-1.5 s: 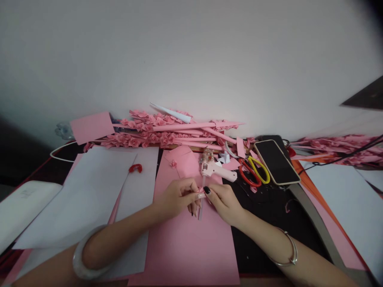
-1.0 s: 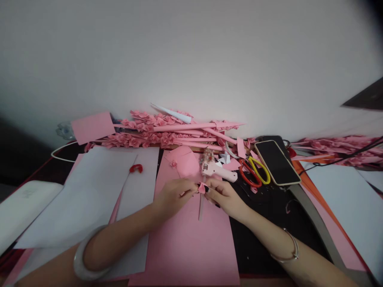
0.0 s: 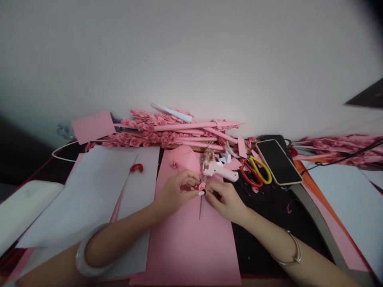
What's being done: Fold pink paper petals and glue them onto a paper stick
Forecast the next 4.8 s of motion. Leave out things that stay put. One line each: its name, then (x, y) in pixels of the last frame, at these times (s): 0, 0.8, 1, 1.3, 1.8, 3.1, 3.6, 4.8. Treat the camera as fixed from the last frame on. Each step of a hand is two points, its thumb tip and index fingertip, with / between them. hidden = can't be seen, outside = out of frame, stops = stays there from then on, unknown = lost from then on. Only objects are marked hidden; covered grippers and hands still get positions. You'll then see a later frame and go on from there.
small pink paper rose: (202, 187) (201, 188) (200, 190) (194, 177) (189, 170) (188, 169) (188, 168) (201, 187)
pale pink hot glue gun: (215, 168) (215, 168) (215, 168) (215, 168) (215, 168) (220, 173) (219, 177) (214, 169)
left hand: (203, 192)/(199, 185) (204, 193)/(204, 190) (204, 194)/(204, 191) (198, 181)/(199, 177) (192, 174)/(189, 169) (191, 174)/(191, 167) (191, 172)/(191, 167) (204, 192)/(202, 186)
right hand: (207, 192)/(211, 200) (206, 191)/(212, 201) (207, 191)/(214, 202) (218, 180)/(214, 174) (222, 176)/(220, 161) (216, 179)/(210, 176) (216, 182)/(216, 181) (209, 193)/(207, 187)

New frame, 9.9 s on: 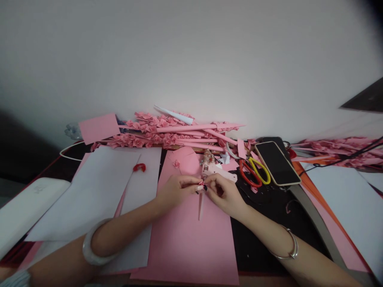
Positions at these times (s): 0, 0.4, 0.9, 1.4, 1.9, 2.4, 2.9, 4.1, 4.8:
left hand: (202, 187)/(206, 185) (202, 188)/(205, 185) (201, 189)/(205, 184) (202, 188)/(205, 184) (202, 190)/(203, 185) (203, 191)/(203, 186) (202, 184)/(201, 180) (206, 194)/(199, 190) (205, 193)/(199, 190)

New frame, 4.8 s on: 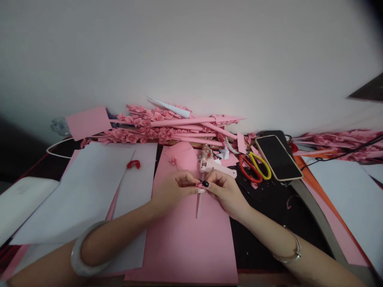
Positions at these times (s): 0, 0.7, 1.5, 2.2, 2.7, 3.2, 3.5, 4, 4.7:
left hand: (203, 191)/(196, 187) (203, 189)/(200, 185) (203, 192)/(201, 188) (202, 191)/(201, 188) (202, 191)/(200, 181) (201, 194)/(199, 188) (201, 193)/(199, 188) (201, 192)/(198, 188) (203, 191)/(199, 184)

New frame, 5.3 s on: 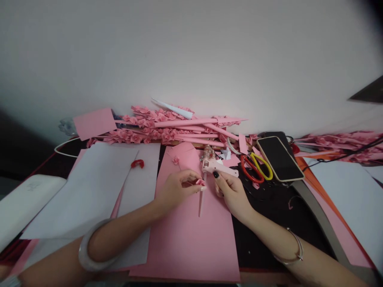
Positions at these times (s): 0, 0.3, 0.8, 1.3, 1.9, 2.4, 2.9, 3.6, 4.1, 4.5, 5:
right hand: (215, 174)/(220, 191) (212, 176)/(217, 186) (214, 175)/(217, 195) (213, 174)/(217, 188) (206, 186)/(211, 193) (205, 185)/(211, 190) (203, 183)/(211, 188) (205, 187)/(207, 188) (204, 185)/(209, 189) (203, 184)/(209, 188) (201, 185)/(209, 189)

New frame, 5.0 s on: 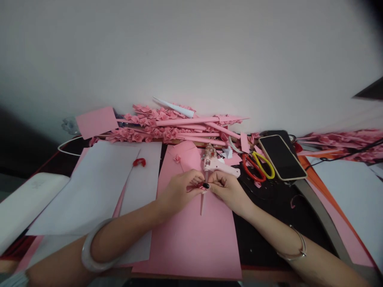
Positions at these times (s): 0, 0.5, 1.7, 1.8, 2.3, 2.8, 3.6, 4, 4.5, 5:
small pink paper rose: (203, 188) (203, 188) (199, 171) (200, 173) (202, 176) (205, 177) stops
left hand: (205, 189)/(203, 185) (205, 189)/(204, 185) (196, 166)/(200, 167) (197, 168)/(202, 167) (201, 171)/(207, 168) (202, 173)/(204, 173) (203, 178)/(200, 176) (203, 180)/(200, 178) (203, 183)/(203, 180) (202, 184)/(205, 183)
right hand: (203, 183)/(211, 187) (202, 184)/(212, 187) (215, 174)/(213, 178) (212, 177)/(211, 172) (213, 178)/(209, 171) (209, 180)/(206, 177) (211, 181)/(206, 176) (209, 181)/(205, 176) stops

